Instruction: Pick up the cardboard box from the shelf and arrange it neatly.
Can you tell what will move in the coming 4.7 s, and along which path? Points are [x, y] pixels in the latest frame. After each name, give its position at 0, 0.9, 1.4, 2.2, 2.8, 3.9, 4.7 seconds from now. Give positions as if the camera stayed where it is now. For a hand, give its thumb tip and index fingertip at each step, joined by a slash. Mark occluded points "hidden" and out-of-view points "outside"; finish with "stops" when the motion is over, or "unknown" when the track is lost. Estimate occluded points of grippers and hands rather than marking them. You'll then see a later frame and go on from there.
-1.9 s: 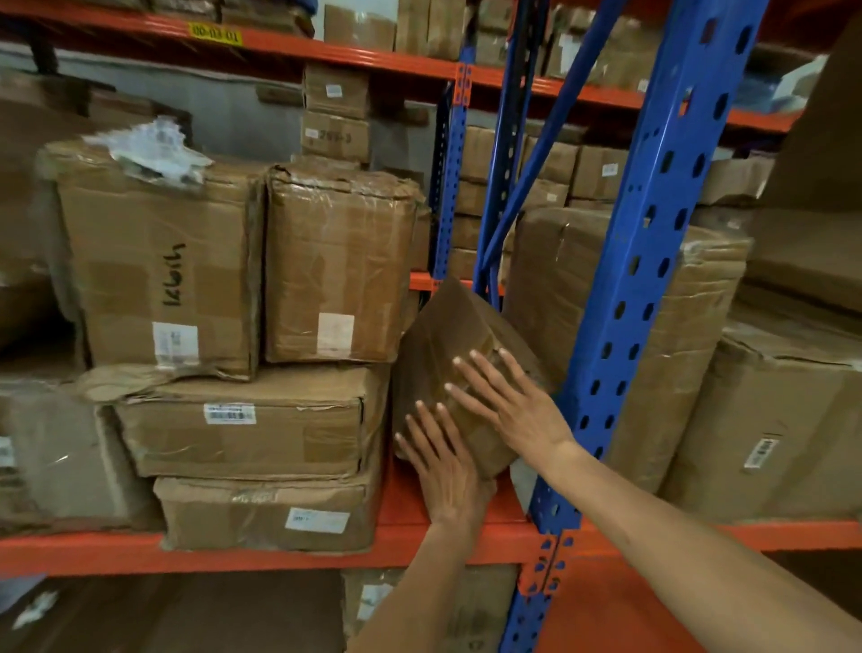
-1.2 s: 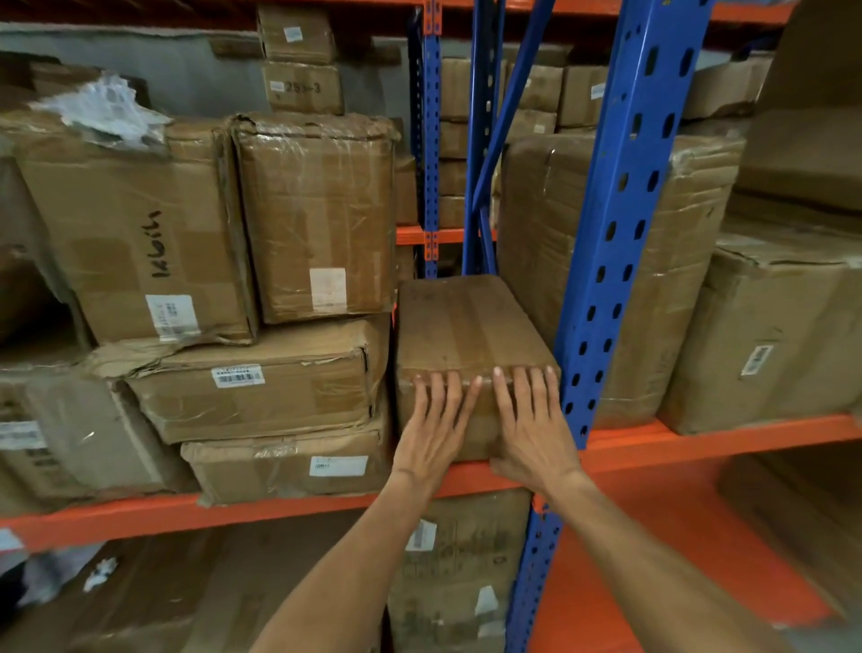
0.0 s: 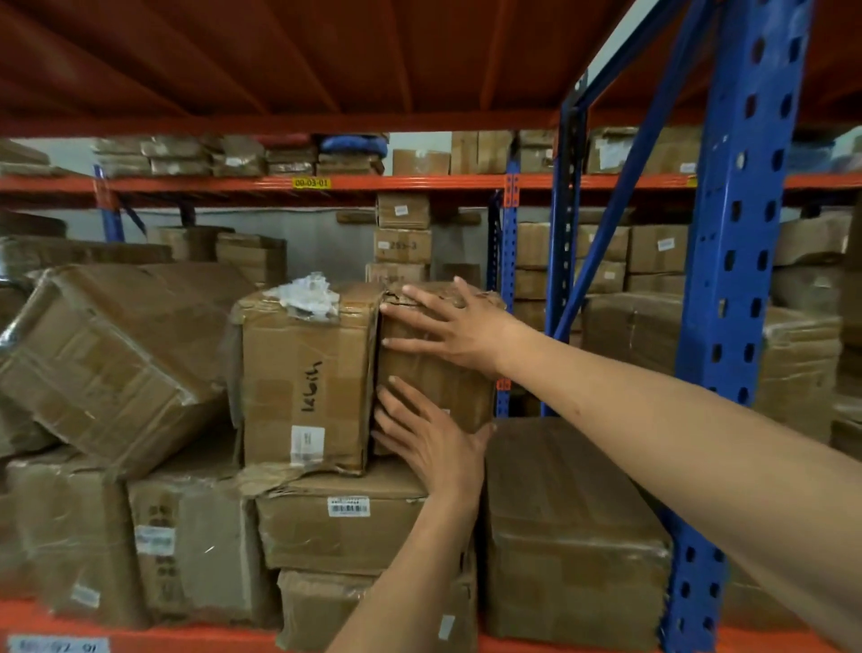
glossy taped box with white label: [438, 364] [570, 437] [564, 448] [468, 492] stops
cardboard box marked 'lebih': [307, 377] [307, 377] [307, 377] [310, 384] [332, 366] [579, 350] [587, 344]
left hand: [503, 425]/[393, 385] [521, 530]/[569, 425] [529, 516]/[576, 429] [379, 440]/[233, 426] [380, 441]/[265, 377] [533, 413]/[565, 287] [161, 360]/[10, 366]
right hand: [467, 351]/[385, 333] [593, 539]/[615, 406] [609, 531]/[622, 406] [330, 341]/[235, 338] [387, 367]/[278, 316] [620, 428]/[628, 286] [220, 389]/[230, 284]

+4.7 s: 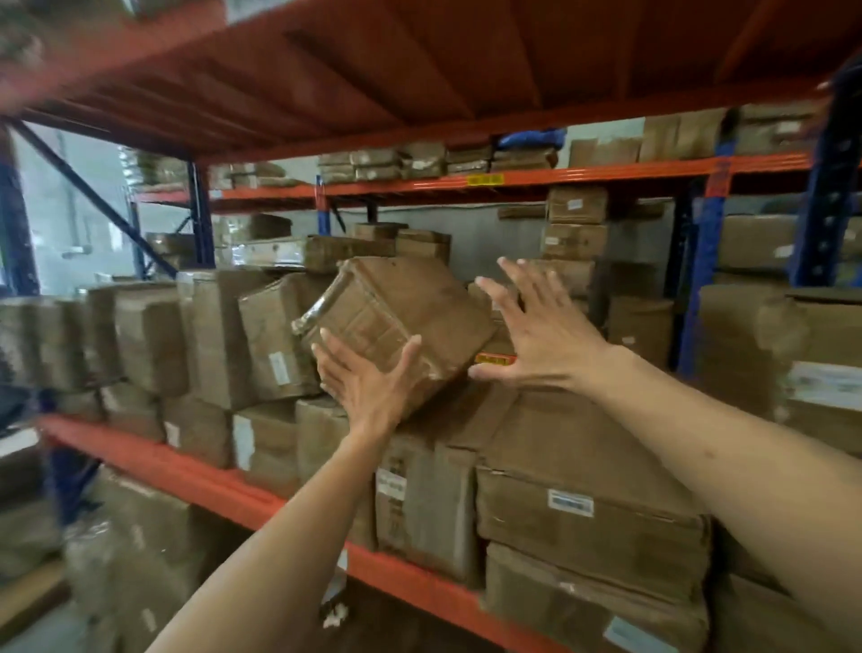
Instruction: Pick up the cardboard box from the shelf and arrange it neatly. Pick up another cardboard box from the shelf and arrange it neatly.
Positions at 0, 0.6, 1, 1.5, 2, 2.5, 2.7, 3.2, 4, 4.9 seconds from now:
long creased cardboard box: [401, 327] [401, 343] [465, 354] [452, 358] [479, 339] [640, 400] [628, 412] [620, 407] [626, 428] [626, 428]
left hand: [422, 339]/[322, 332] [361, 322]/[346, 320] [448, 333]/[427, 303] [484, 414]/[369, 372] [462, 404]/[394, 320] [557, 463]/[598, 347] [560, 496]/[597, 379] [575, 489]/[603, 378] [330, 282]/[288, 231] [292, 241]/[271, 230]
right hand: [472, 370]/[481, 278] [367, 290]/[383, 245] [469, 316]/[490, 276] [441, 345]/[365, 338] [497, 364]/[404, 302] [653, 496]/[639, 348] [664, 526]/[644, 383] [631, 504]/[635, 379] [359, 296]/[384, 265] [348, 228]/[363, 235]

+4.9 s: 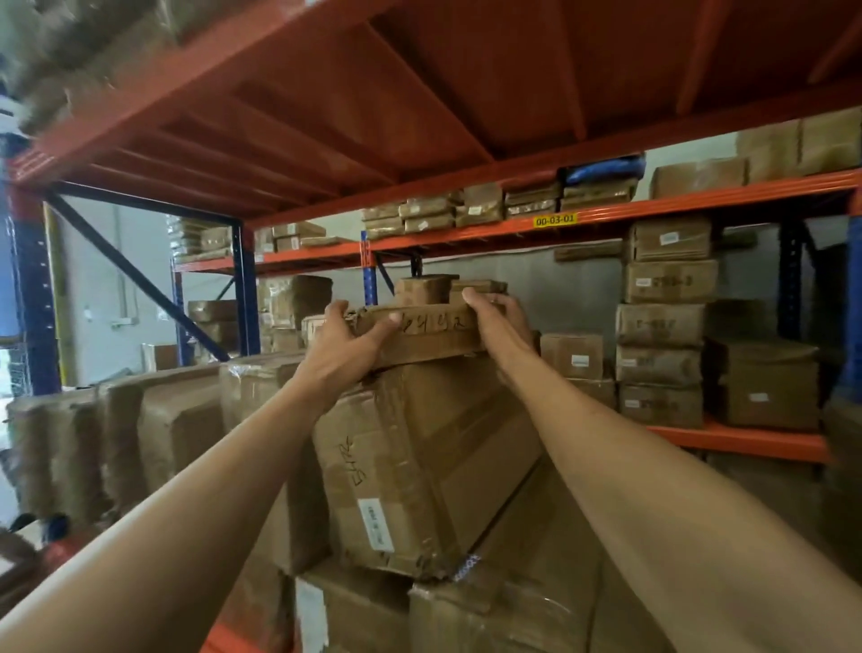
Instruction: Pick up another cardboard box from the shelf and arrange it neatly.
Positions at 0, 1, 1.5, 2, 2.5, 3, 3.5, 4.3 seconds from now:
flat cardboard box marked 6492: [411, 333] outside outside outside outside stops
cardboard box marked 5478: [420, 464] [420, 464] [420, 464] [420, 464] [420, 464] [420, 464] [405, 456] [537, 448]
left hand: [397, 316]/[357, 300] outside outside outside outside [439, 496]/[314, 520] [410, 499]/[315, 489] [500, 567]/[460, 391]

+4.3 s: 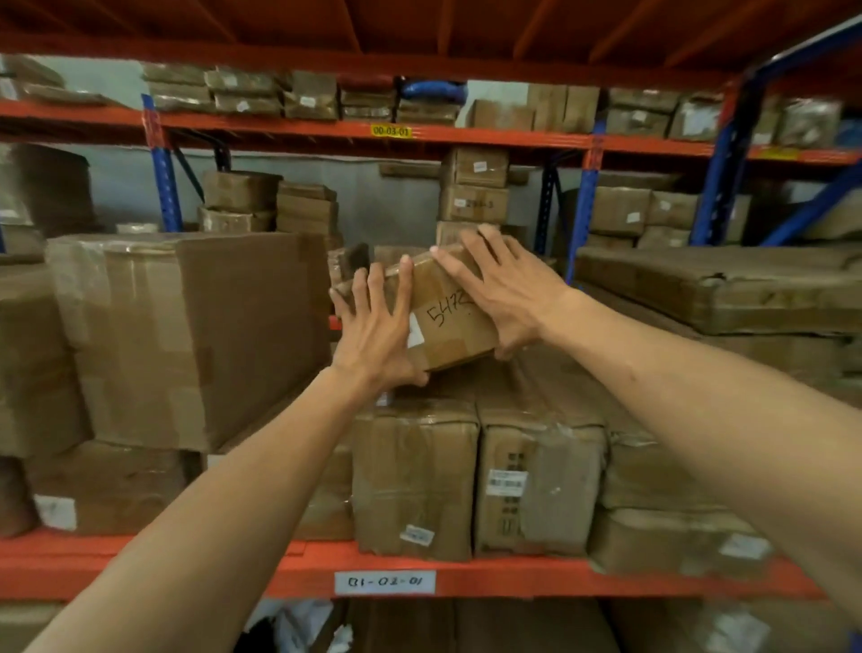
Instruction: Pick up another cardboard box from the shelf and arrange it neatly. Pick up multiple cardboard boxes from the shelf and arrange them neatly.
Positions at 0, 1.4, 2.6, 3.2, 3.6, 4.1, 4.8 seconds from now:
cardboard box marked 5478: [438, 310] [554, 347] stops
large cardboard box marked 3503: [189, 337] [189, 337] [209, 303] [310, 341] [260, 349] [276, 361] [291, 358]
left hand: [431, 381]/[403, 259] [523, 369]/[475, 266] [255, 413]/[167, 321] [206, 302]/[226, 331] [152, 305]/[148, 321] [174, 309]/[187, 318] [108, 337]/[110, 359]
right hand: [499, 360]/[441, 243] [581, 389]/[602, 296] [230, 365]/[200, 268] [322, 282]/[390, 271] [300, 266]/[340, 294] [350, 306]/[370, 320] [230, 300]/[280, 258]

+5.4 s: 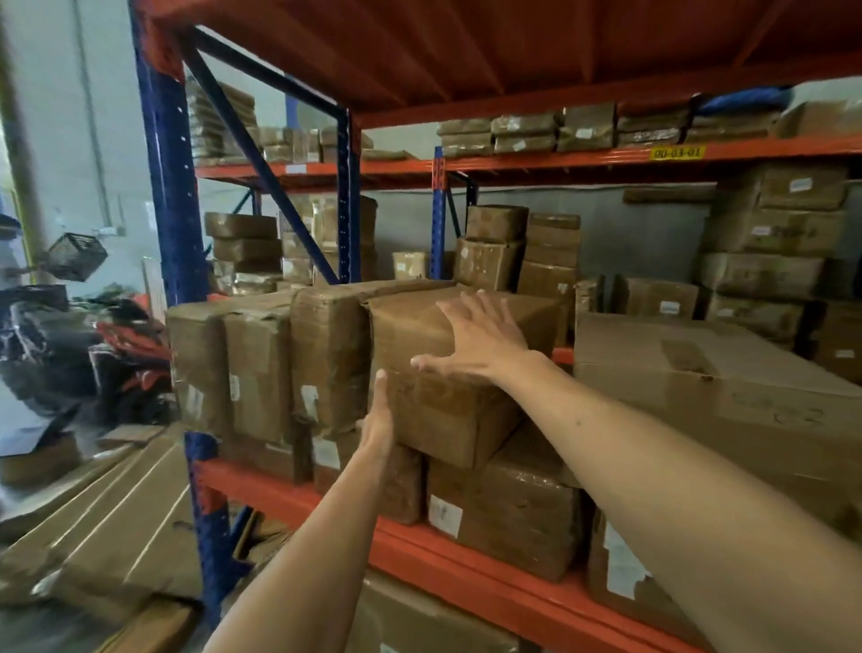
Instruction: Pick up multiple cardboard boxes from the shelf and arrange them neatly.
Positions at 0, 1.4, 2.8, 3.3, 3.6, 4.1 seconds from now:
cardboard box marked 4028: [451, 374] [497, 370] [516, 365] stops
narrow taped box with torn label: [337, 353] [337, 353] [328, 347] [339, 345] [339, 358] [349, 372]
left hand: [383, 367]/[386, 406] [452, 312]/[428, 320] [363, 413]/[290, 370] [337, 420]/[323, 345] [319, 404]/[328, 355] [338, 427]/[343, 362]
right hand: [415, 357]/[441, 295] [529, 385]/[553, 403] [346, 340]/[289, 307] [377, 377]/[361, 310] [367, 413]/[379, 348] [367, 437]/[396, 382]

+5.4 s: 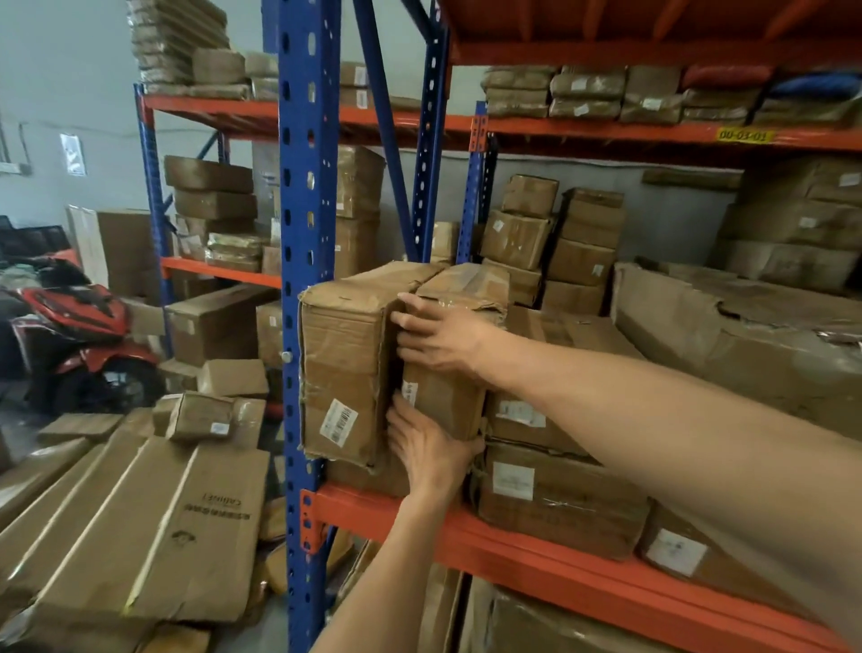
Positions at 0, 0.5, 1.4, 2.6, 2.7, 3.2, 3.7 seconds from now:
narrow taped box with small sticker: [451, 350] [513, 306] [598, 326] [588, 329] stops
narrow worn box with barcode label: [350, 366] [350, 366] [350, 366] [386, 351] [400, 350] [404, 346] [403, 375]
left hand: [488, 433]/[390, 395] [510, 373]/[482, 260] [538, 384]/[577, 291] [390, 438]/[322, 364] [378, 421]/[349, 339] [365, 398]/[361, 338] [355, 396]/[386, 365]
right hand: [457, 328]/[447, 345] [579, 316]/[533, 222] [620, 401]/[637, 302] [410, 367]/[347, 311] [438, 386]/[399, 299] [432, 416]/[428, 326] [416, 446]/[441, 381]

